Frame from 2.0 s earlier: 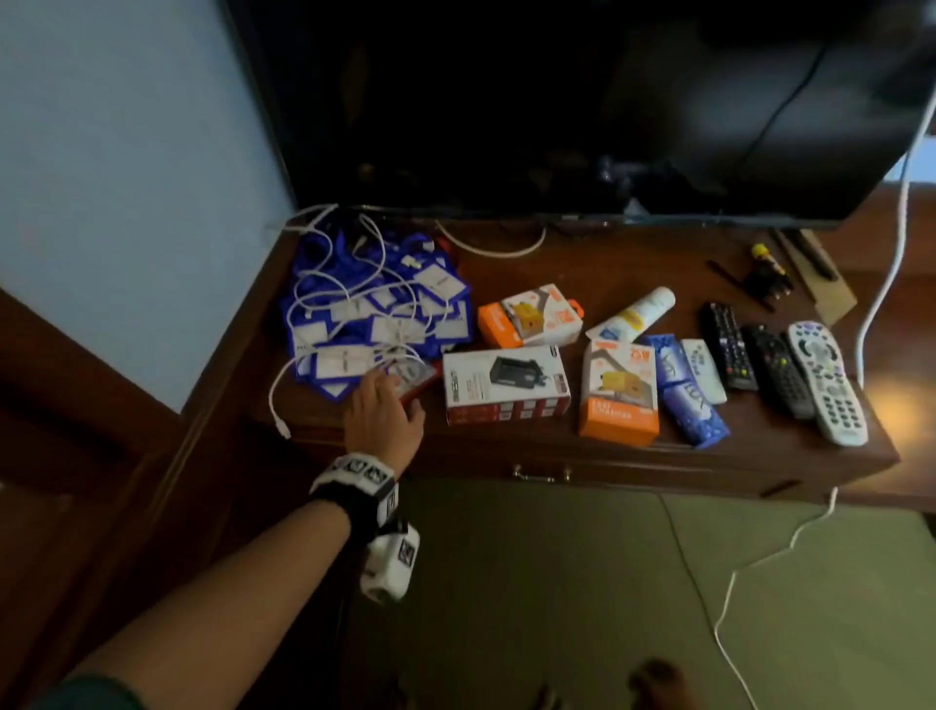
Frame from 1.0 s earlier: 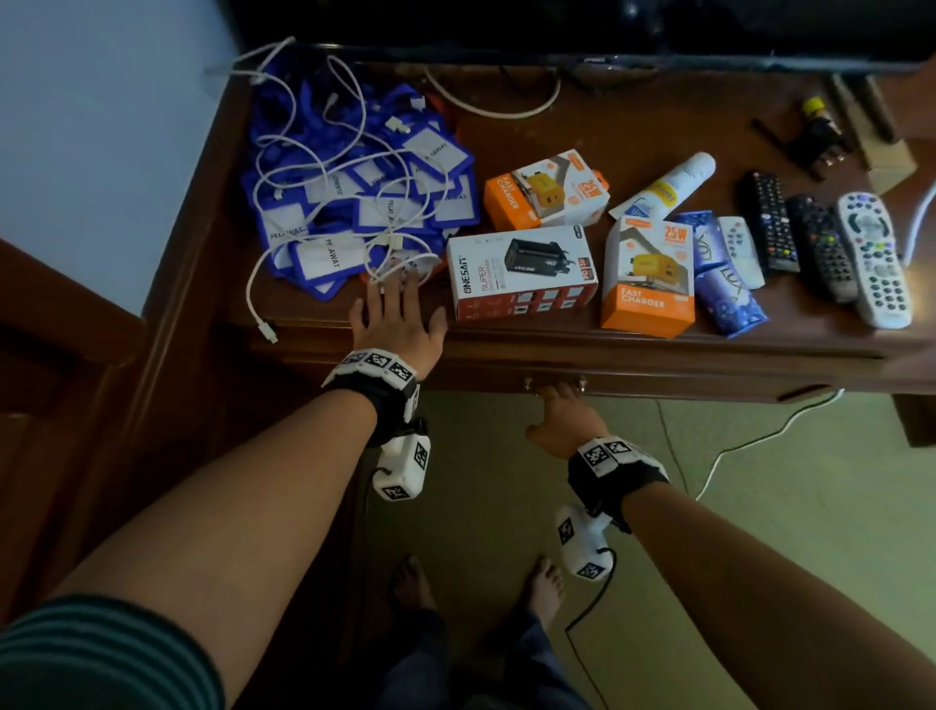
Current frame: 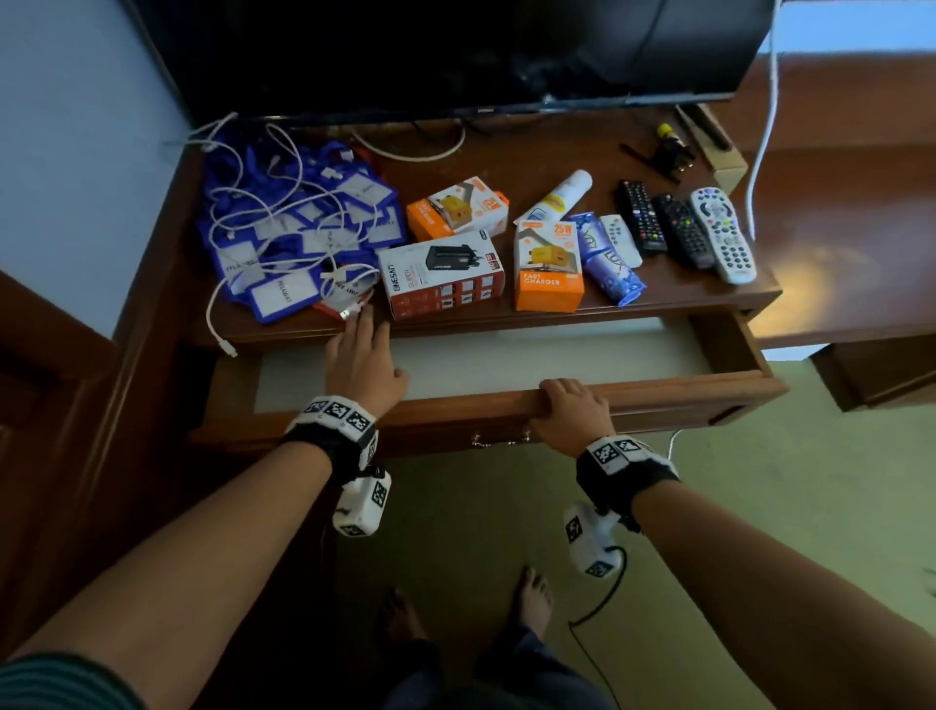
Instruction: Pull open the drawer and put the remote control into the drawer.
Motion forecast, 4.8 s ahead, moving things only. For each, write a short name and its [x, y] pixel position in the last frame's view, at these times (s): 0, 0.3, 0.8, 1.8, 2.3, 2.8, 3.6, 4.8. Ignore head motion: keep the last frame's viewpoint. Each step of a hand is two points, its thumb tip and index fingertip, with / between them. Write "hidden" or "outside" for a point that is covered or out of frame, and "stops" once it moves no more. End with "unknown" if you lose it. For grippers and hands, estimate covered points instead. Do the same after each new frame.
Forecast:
wooden drawer: [494, 384] [490, 398] [483, 461] stops
large white remote: [722, 234] [722, 234] [722, 234] [722, 234] [729, 219] [735, 242] [773, 324] [697, 429]
rounded black remote: [683, 231] [683, 231] [683, 231] [683, 231] [683, 231] [686, 222] [703, 293] [639, 411]
left hand: [401, 366]/[383, 318] [423, 368]/[388, 326] [424, 388]/[384, 320] [551, 378]/[556, 381] [700, 268]/[703, 271] [721, 243]/[712, 236] [715, 342]/[711, 311] [653, 444]/[634, 414]
right hand: [532, 418]/[540, 382] [539, 425]/[550, 425] [547, 526]/[575, 544] [649, 384]/[654, 401] [726, 261]/[728, 232] [731, 300]/[733, 263] [766, 372]/[782, 345] [674, 439]/[699, 414]

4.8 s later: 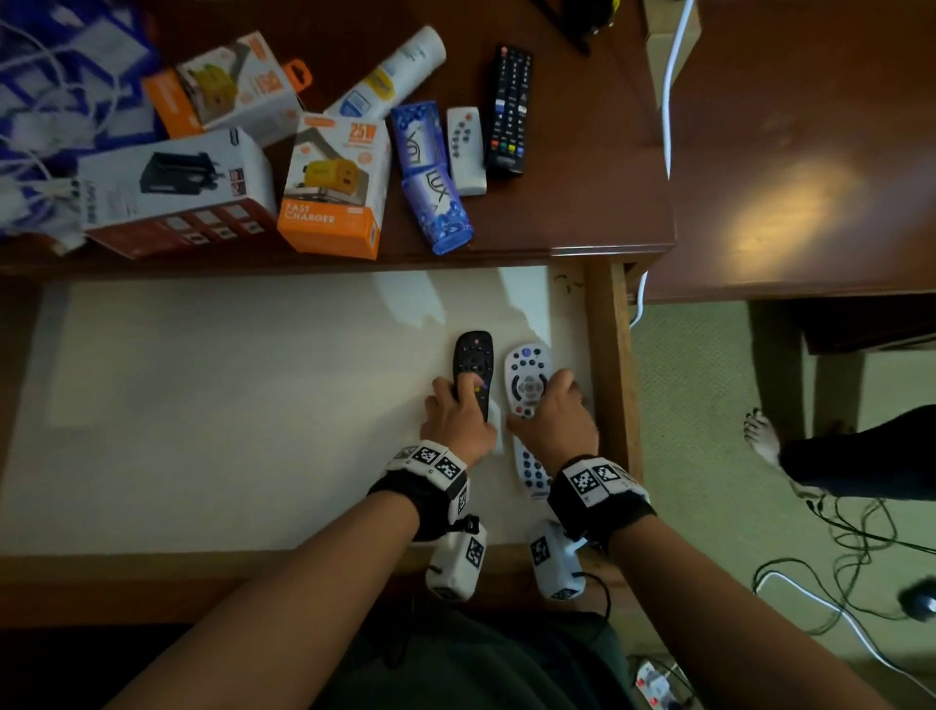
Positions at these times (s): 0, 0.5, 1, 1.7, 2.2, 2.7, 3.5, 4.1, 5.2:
large white remote: [529, 414] [534, 424] [569, 470] stops
rounded black remote: [472, 384] [486, 401] [526, 468] [535, 472] stops
slim black remote: [509, 110] [509, 110] [509, 110] [509, 110] [509, 110] [511, 135] [539, 184] [546, 271] [453, 456]
small white remote: [467, 151] [467, 151] [467, 151] [467, 151] [467, 151] [467, 161] [500, 205] [501, 311] [426, 455]
left hand: [484, 423]/[475, 384] [482, 422]/[477, 344] [521, 496]/[510, 388] [527, 444]/[493, 366] [479, 225]/[478, 165] [491, 243]/[477, 164] [500, 245]/[492, 216] [504, 340]/[470, 279] [442, 466]/[422, 441]
right hand: [507, 420]/[548, 391] [522, 436]/[520, 352] [554, 437]/[552, 382] [544, 394]/[555, 384] [504, 227]/[506, 177] [510, 241]/[512, 183] [545, 240]/[560, 237] [540, 323]/[569, 283] [472, 467]/[485, 477]

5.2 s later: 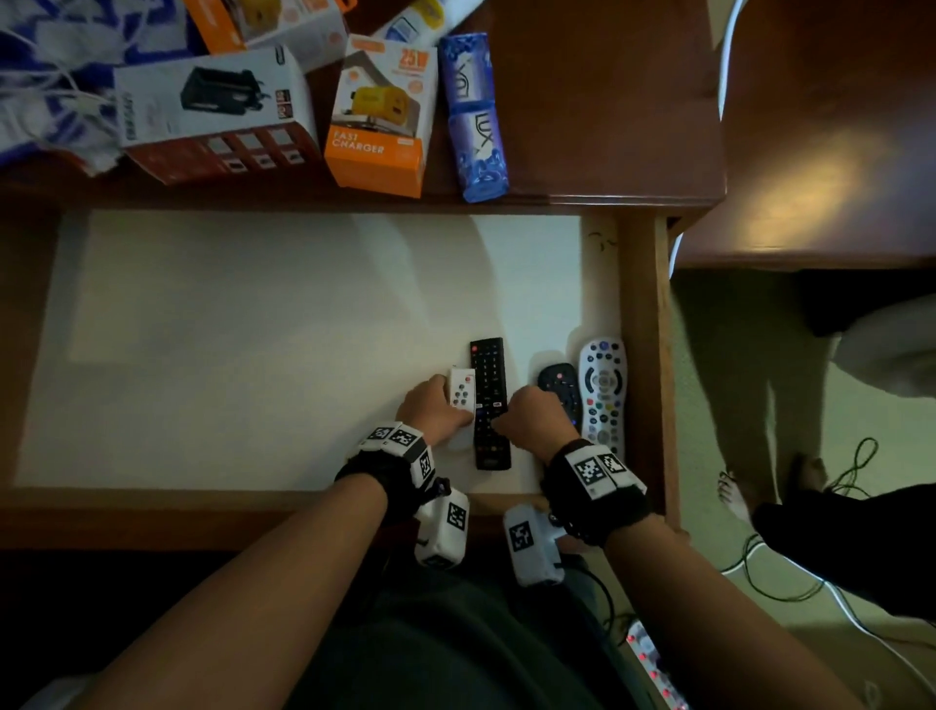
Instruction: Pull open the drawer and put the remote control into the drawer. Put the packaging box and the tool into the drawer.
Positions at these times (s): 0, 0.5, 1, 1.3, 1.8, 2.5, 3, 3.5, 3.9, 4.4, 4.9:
slim black remote: [490, 403] [496, 413] [517, 433] [519, 432] [520, 423] stops
small white remote: [462, 401] [460, 412] [485, 450] stops
blue Lux soap bar: [478, 154] [478, 154] [478, 154] [478, 154] [478, 154] [479, 160] [517, 196] [584, 321] [508, 361] [449, 372] [452, 396]
blue Lux soap bar: [467, 70] [467, 70] [467, 70] [467, 70] [467, 70] [467, 70] [474, 76] [531, 159] [463, 374] [447, 453] [449, 466]
left hand: [470, 417]/[450, 393] [470, 421]/[452, 372] [488, 459]/[476, 408] [488, 453]/[472, 412] [476, 386]/[462, 374] [442, 110]/[426, 55] [470, 133]/[473, 40] [538, 198]/[533, 118] [478, 406]/[454, 335] [446, 465]/[434, 420] [455, 461]/[437, 457]
right hand: [501, 419]/[516, 427] [490, 389]/[485, 348] [523, 397]/[515, 366] [519, 405]/[518, 364] [495, 356]/[494, 322] [457, 210]/[470, 164] [524, 232]/[524, 195] [576, 323]/[599, 280] [503, 346]/[508, 328] [436, 373]/[432, 333] [450, 383]/[444, 368]

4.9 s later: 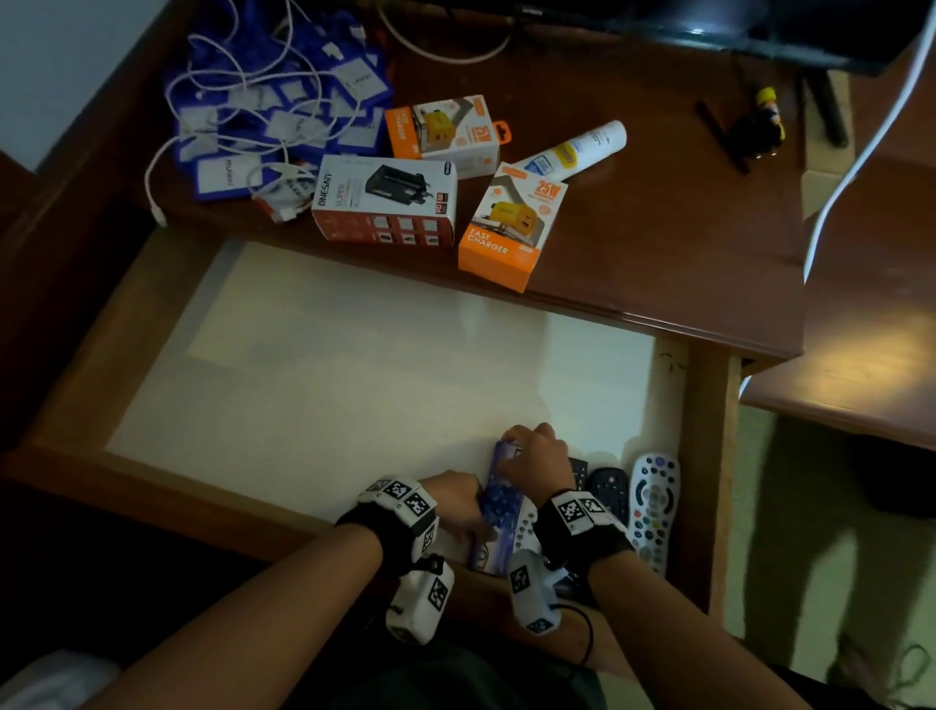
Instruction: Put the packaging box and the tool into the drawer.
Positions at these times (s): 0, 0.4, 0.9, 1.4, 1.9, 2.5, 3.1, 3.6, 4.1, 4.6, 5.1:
black plug adapter: [755, 135] [755, 135] [755, 135] [755, 135] [755, 135] [755, 135] [751, 130] [751, 141] [711, 192] [682, 227] [619, 201]
yellow glue stick: [771, 111] [771, 111] [771, 111] [771, 111] [771, 111] [771, 111] [773, 106] [767, 119] [756, 168] [746, 182] [718, 164]
black pen: [722, 136] [722, 136] [722, 136] [722, 136] [722, 136] [722, 136] [722, 136] [722, 136] [705, 146] [689, 166] [687, 164]
left hand: [497, 537]/[479, 528] [507, 533]/[489, 518] [503, 522]/[486, 477] [509, 533]/[494, 482] [519, 482]/[508, 467] [749, 204]/[750, 200] [755, 149]/[750, 97] [753, 154]/[761, 127] [728, 187]/[705, 175] [694, 240]/[682, 211] [629, 207]/[623, 187]
right hand: [506, 459]/[501, 443] [509, 467]/[505, 447] [580, 501]/[595, 459] [594, 521]/[621, 463] [605, 493]/[624, 477] [752, 236]/[758, 243] [769, 132]/[769, 106] [762, 137]/[754, 139] [747, 192]/[736, 185] [734, 207]/[723, 204] [656, 178]/[688, 172]

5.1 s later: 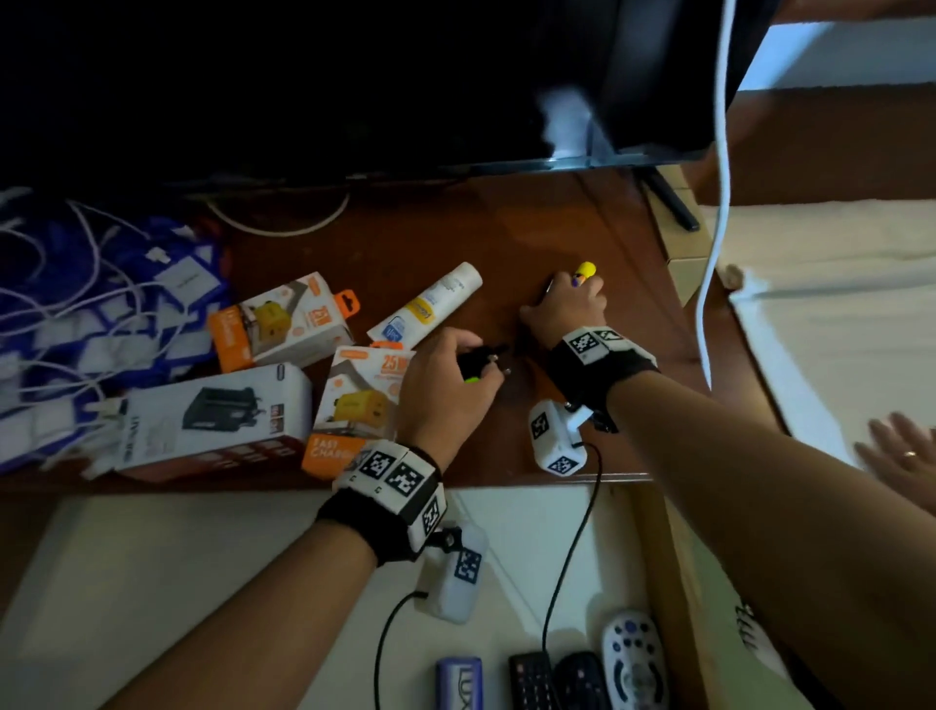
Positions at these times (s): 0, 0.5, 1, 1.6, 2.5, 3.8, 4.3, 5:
black plug adapter: [480, 360] [519, 470] [521, 578] [546, 566] [562, 548] [607, 530] stops
yellow glue stick: [582, 275] [610, 389] [602, 592] [606, 526] [628, 540] stops
black pen: [547, 290] [576, 415] [580, 605] [575, 543] [617, 576] stops
left hand: [493, 362]/[481, 341] [537, 482]/[527, 451] [523, 594]/[527, 565] [523, 583]/[548, 546] [564, 560]/[553, 522] [515, 637]/[519, 620] [366, 577]/[375, 562] [388, 432]/[360, 387]
right hand: [524, 306]/[556, 290] [583, 434]/[600, 426] [587, 634]/[595, 625] [600, 571]/[609, 543] [675, 558]/[715, 523] [670, 576]/[683, 564] [480, 527]/[497, 496] [350, 331]/[367, 303]

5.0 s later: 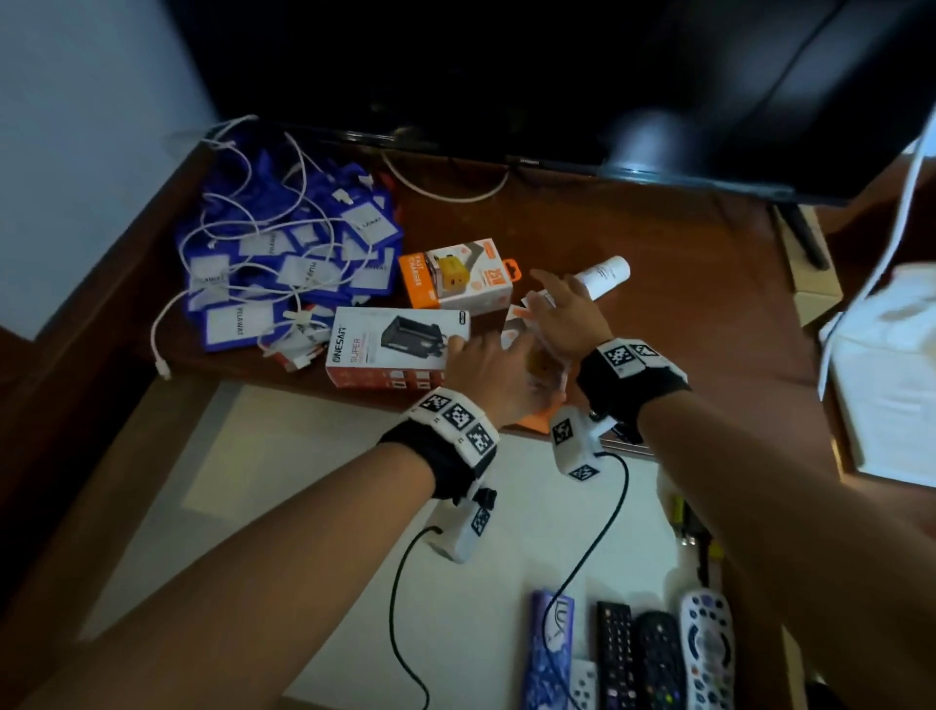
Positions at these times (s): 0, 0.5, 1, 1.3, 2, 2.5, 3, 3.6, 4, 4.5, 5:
orange and white charger box: [535, 366] [520, 378] [543, 444] [509, 552] [435, 645] [422, 656] [442, 672] [444, 673] [438, 683] [433, 661] [433, 661]
white tube: [588, 284] [617, 330] [658, 514] [609, 604] [486, 680] [500, 671] stops
white and red charger box: [395, 348] [395, 348] [395, 348] [395, 348] [395, 348] [395, 348] [395, 348] [395, 348] [395, 348] [403, 358] [417, 366]
left hand: [558, 384]/[530, 343] [541, 399]/[517, 368] [565, 509]/[534, 442] [531, 610]/[493, 522] outside/[429, 564] [421, 697]/[418, 566] [438, 704]/[444, 581] [442, 704]/[443, 578] [454, 687]/[427, 558] [388, 390]/[388, 320] [382, 388]/[390, 323]
right hand: [527, 295]/[534, 274] [573, 330]/[586, 326] [646, 513]/[652, 445] [593, 594]/[617, 533] [484, 635]/[493, 590] [518, 637]/[507, 593] [545, 654]/[546, 599] [533, 642]/[522, 598] [524, 636]/[529, 584] [436, 343]/[443, 333] [424, 302]/[433, 281]

